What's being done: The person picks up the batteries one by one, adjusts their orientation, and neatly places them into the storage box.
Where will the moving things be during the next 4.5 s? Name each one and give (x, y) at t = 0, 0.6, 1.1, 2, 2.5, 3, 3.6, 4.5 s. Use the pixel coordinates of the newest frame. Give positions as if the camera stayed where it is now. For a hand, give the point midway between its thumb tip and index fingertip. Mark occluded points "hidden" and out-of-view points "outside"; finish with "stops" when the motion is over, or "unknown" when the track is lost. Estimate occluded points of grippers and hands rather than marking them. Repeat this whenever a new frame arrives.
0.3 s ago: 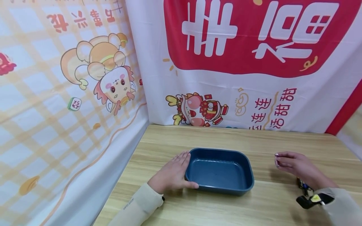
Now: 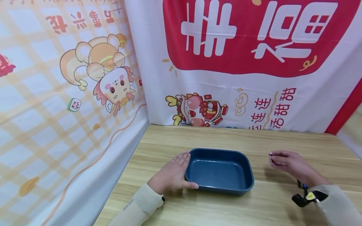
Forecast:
small red battery: (271, 159) (261, 154) (246, 153) (224, 155) (216, 159) (205, 162) (200, 165) (194, 167)
right hand: (267, 155) (256, 151) (242, 150) (221, 152) (212, 156) (201, 158) (195, 163) (190, 165)

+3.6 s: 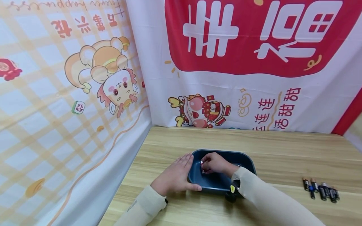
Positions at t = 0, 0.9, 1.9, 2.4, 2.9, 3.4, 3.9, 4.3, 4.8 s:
right hand: (198, 164) (193, 166) (198, 165) (211, 168) (225, 164) (237, 159) (250, 157) (260, 156) (266, 157)

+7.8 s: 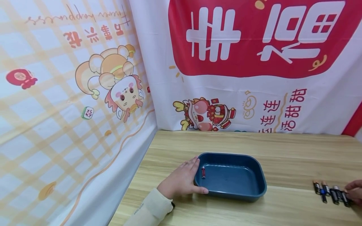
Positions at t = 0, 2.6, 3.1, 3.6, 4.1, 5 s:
small black and gold battery: hidden (304, 170) (288, 167) (279, 166) (266, 166) (243, 166)

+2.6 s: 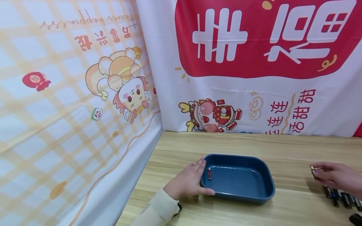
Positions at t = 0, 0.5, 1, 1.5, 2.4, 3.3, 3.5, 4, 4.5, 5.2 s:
small black and gold battery: (314, 173) (297, 169) (287, 168) (274, 168) (251, 168) (231, 176) (227, 177) (220, 178) (216, 179) (214, 177)
right hand: (309, 171) (293, 165) (283, 165) (268, 165) (245, 164) (225, 173) (222, 175) (216, 176) (212, 179) (210, 177)

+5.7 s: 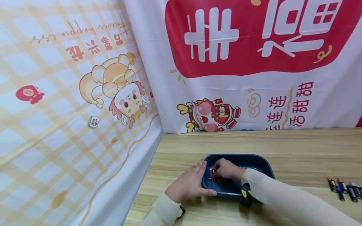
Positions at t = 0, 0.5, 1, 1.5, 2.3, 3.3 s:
right hand: (210, 174) (210, 173) (211, 173) (226, 174) (247, 159) (282, 156)

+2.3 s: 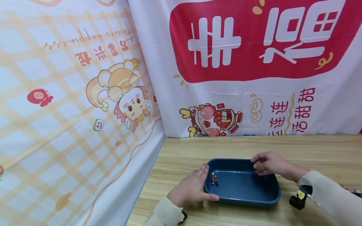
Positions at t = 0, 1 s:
right hand: (249, 164) (284, 161)

